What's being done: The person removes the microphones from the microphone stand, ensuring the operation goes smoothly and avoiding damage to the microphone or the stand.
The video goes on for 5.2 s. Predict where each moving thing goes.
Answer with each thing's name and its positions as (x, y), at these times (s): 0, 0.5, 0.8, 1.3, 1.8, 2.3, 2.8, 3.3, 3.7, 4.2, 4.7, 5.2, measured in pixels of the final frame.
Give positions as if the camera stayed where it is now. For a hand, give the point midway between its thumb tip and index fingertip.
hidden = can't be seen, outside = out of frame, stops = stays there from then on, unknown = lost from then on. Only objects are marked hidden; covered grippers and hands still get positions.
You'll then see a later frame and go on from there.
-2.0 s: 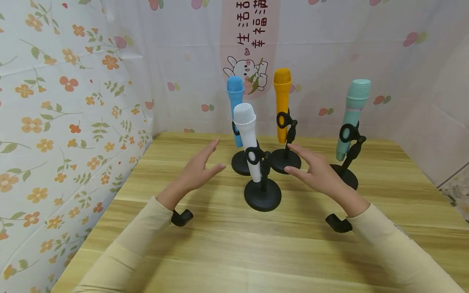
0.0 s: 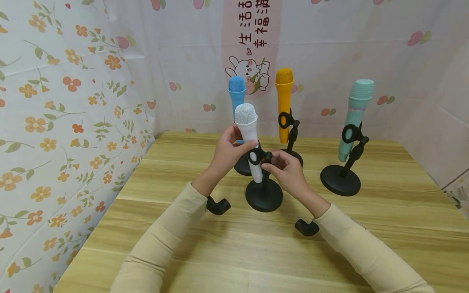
white microphone: (250, 142) (250, 142) (250, 142) (250, 142) (249, 142) (249, 142) (247, 143) (246, 142) (246, 143) (246, 144) (228, 145) (228, 147)
left hand: (254, 134) (255, 135) (254, 135) (254, 135) (252, 135) (250, 136) (248, 136) (246, 136) (245, 137) (245, 138) (226, 135) (226, 133)

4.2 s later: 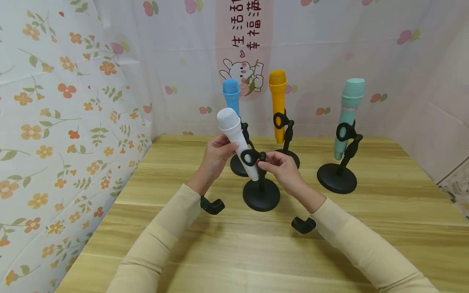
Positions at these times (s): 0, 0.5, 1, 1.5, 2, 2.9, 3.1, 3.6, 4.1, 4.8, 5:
white microphone: (240, 145) (223, 146) (223, 148) (223, 151) (222, 157) (202, 170) (195, 173) (175, 182) (162, 190) (152, 200) (151, 202)
left hand: (239, 139) (220, 137) (220, 135) (221, 137) (222, 142) (204, 152) (197, 155) (179, 163) (166, 172) (159, 182) (158, 184)

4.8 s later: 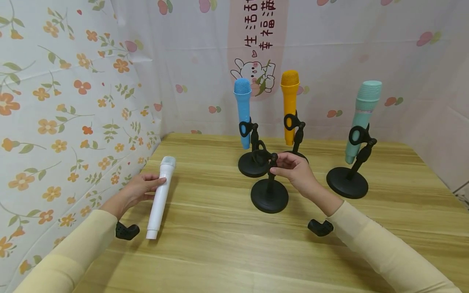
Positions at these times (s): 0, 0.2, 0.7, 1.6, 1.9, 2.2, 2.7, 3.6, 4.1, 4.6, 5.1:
black microphone stand: (270, 181) (271, 181) (270, 181) (270, 180) (267, 179) (263, 178) (254, 172) (220, 153) (212, 148) (209, 147) (208, 149)
right hand: (274, 165) (274, 166) (275, 165) (274, 165) (271, 164) (266, 163) (256, 155) (218, 134) (210, 130) (206, 129) (206, 133)

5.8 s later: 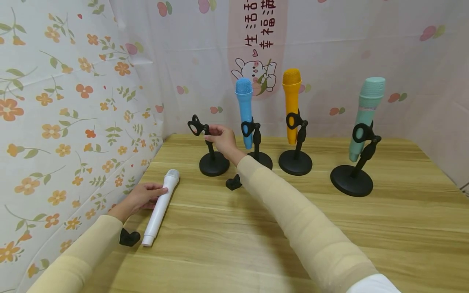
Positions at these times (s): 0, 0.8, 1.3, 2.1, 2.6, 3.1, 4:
left hand: (169, 190) (169, 189) (169, 189) (164, 174) (174, 162) (193, 157) (226, 145)
right hand: (207, 132) (207, 131) (209, 130) (216, 134) (225, 141) (237, 143) (267, 136)

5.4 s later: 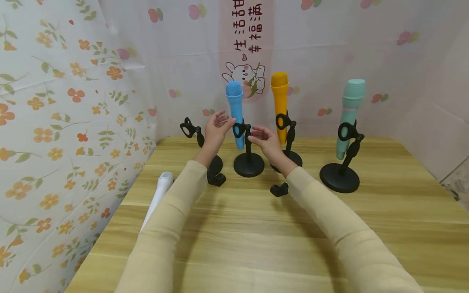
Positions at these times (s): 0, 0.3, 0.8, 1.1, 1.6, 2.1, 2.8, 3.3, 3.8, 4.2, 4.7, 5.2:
blue microphone: (237, 115) (238, 115) (237, 116) (237, 115) (237, 114) (237, 112) (240, 122) (244, 129) (246, 133) (249, 135) (251, 141) (252, 147)
black microphone stand: (248, 150) (249, 150) (249, 151) (249, 149) (248, 149) (249, 147) (254, 158) (257, 166) (261, 171) (264, 174) (266, 180) (267, 186)
left hand: (232, 113) (236, 112) (238, 110) (238, 109) (238, 108) (238, 107) (242, 115) (246, 121) (248, 125) (251, 128) (254, 135) (256, 142)
right hand: (253, 131) (250, 133) (249, 134) (249, 133) (249, 132) (249, 132) (254, 141) (257, 148) (262, 153) (265, 157) (267, 163) (269, 170)

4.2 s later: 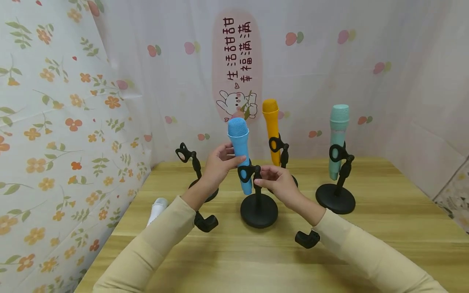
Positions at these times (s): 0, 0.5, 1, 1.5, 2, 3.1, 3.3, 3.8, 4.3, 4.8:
blue microphone: (243, 156) (245, 163) (246, 168) (247, 176) stops
black microphone stand: (258, 195) (260, 201) (262, 207) (264, 214) stops
left hand: (244, 150) (248, 156) (249, 164) (251, 171) (252, 173) (253, 168) stops
right hand: (259, 177) (261, 183) (264, 190) (265, 196) stops

